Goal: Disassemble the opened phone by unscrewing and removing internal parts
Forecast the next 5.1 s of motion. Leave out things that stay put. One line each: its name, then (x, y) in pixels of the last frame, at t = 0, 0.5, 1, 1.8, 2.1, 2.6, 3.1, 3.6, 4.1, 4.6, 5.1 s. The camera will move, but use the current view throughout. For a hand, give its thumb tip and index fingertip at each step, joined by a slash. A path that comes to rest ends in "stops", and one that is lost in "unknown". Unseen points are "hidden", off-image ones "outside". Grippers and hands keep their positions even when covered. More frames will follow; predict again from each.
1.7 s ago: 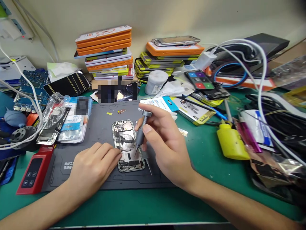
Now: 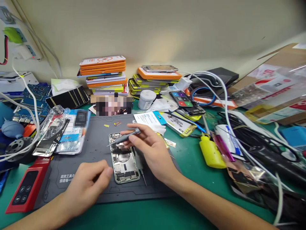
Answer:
gray precision screwdriver: (123, 138) (129, 145) (128, 145) (128, 144) (128, 144) stops
left hand: (110, 167)/(100, 186) (120, 169)/(123, 164) (119, 164)/(121, 165) (119, 162)/(121, 162) (117, 160)/(121, 162) (117, 161)/(121, 161) (118, 160)/(121, 161) (117, 161)/(121, 161) (117, 159)/(118, 161) (117, 159)/(120, 160) (118, 161)/(120, 159)
right hand: (130, 135)/(128, 127) (128, 143)/(131, 125) (129, 143)/(132, 127) (130, 139)/(134, 125) (129, 140)/(133, 126) (130, 139)/(135, 127) (129, 139)/(133, 128) (130, 139)/(135, 127) (131, 140)/(136, 128) (133, 141)/(138, 128) (131, 139)/(136, 127)

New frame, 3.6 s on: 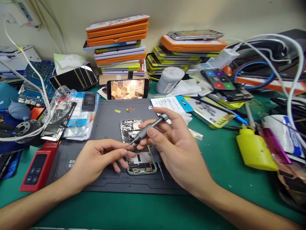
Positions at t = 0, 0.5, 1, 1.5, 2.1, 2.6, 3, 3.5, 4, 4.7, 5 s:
gray precision screwdriver: (145, 132) (147, 131) (150, 131) (147, 130) (146, 130) (149, 134) (143, 143) (141, 143) (138, 143) (136, 145) (136, 145)
left hand: (130, 150)/(133, 150) (130, 149)/(130, 150) (129, 149)/(132, 149) (130, 150)/(132, 148) (131, 152)/(133, 150) (107, 124)/(107, 143) (128, 160)/(126, 160) stops
right hand: (149, 126)/(154, 112) (150, 127)/(157, 113) (154, 128)/(162, 112) (151, 126)/(156, 111) (152, 125)/(155, 109) (152, 134)/(160, 106) (141, 149)/(142, 130) (139, 148)/(137, 129) (139, 148)/(133, 131) (146, 144)/(130, 132) (145, 146)/(130, 135)

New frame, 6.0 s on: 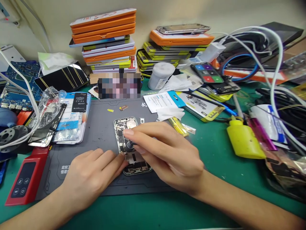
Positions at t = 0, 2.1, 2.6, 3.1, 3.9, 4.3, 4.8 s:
gray precision screwdriver: (130, 145) hidden hidden outside (165, 138) (175, 123) (193, 137)
gray precision screwdriver: (152, 159) (152, 159) (152, 159) (152, 159) (163, 141) (174, 125) (189, 141)
gray precision screwdriver: (168, 131) (168, 131) (168, 131) (168, 131) (168, 131) (177, 120) (198, 137)
left hand: (123, 161)/(121, 161) (104, 138)/(97, 149) (104, 138)/(97, 148) (104, 139)/(97, 150) (104, 140)/(99, 154) (106, 146)/(100, 160) (110, 146)/(105, 156)

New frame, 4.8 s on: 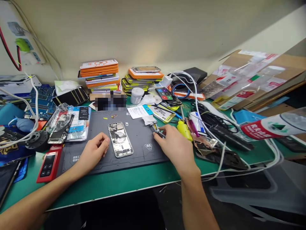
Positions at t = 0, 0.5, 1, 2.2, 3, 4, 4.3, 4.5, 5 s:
gray precision screwdriver: (161, 131) (162, 135) (177, 135) (134, 120) (130, 128) (128, 128) stops
left hand: (110, 138)/(106, 145) (113, 142)/(108, 151) (110, 137)/(107, 144) (116, 140)/(113, 143) (118, 143)/(118, 144) stops
right hand: (157, 132)/(161, 130) (155, 135)/(159, 129) (173, 136)/(170, 121) (134, 120)/(137, 104) (131, 127)/(133, 114) (130, 127)/(132, 116) (130, 126)/(132, 116) stops

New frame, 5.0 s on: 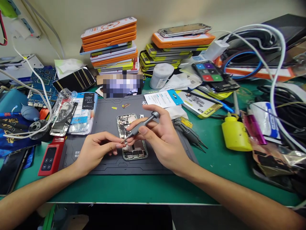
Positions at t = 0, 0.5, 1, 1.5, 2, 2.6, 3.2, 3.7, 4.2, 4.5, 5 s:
gray precision screwdriver: (138, 128) (138, 128) (143, 124) (129, 132) (126, 133) (120, 138) (121, 135) (123, 135) (121, 137) (120, 137) (151, 119)
left hand: (125, 145)/(121, 145) (124, 146)/(121, 146) (105, 123)/(106, 139) (112, 129)/(109, 146) (114, 130)/(110, 147) (114, 132)/(110, 149) (112, 130)/(108, 148) (113, 131)/(108, 148) (113, 132)/(110, 150) (113, 133)/(110, 151) (117, 136)/(117, 144)
right hand: (139, 127)/(143, 111) (140, 127)/(142, 110) (142, 120)/(154, 97) (126, 141)/(127, 122) (126, 142)/(124, 123) (129, 139)/(115, 127) (131, 137)/(116, 126) (129, 137)/(116, 125) (128, 139)/(116, 126) (126, 143)/(114, 128) (156, 114)/(157, 91)

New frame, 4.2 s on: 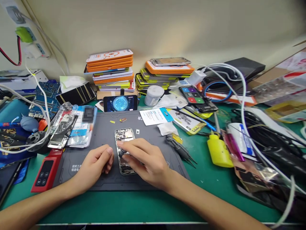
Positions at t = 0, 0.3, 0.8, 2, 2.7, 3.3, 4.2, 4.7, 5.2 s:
gray precision screwdriver: (180, 147) (180, 147) (180, 147) (180, 147) (179, 145) (178, 144) (156, 140) (147, 141) (134, 155)
gray precision screwdriver: (122, 153) (121, 153) (148, 136) (139, 143) (162, 122) hidden hidden (175, 141) (175, 141)
left hand: (113, 146)/(109, 164) (114, 147)/(109, 165) (116, 150)/(116, 158) (113, 146)/(116, 156) (122, 163)/(129, 170) (121, 159)/(126, 167) (120, 157)/(126, 165) (118, 152)/(116, 165) (119, 154)/(118, 166)
right hand: (127, 154)/(117, 142) (125, 158)/(115, 144) (153, 131)/(153, 112) (140, 138)/(141, 119) (161, 125)/(155, 116) (175, 133)/(180, 138) (155, 141)/(152, 139) (144, 145)/(145, 129) (133, 162)/(129, 147)

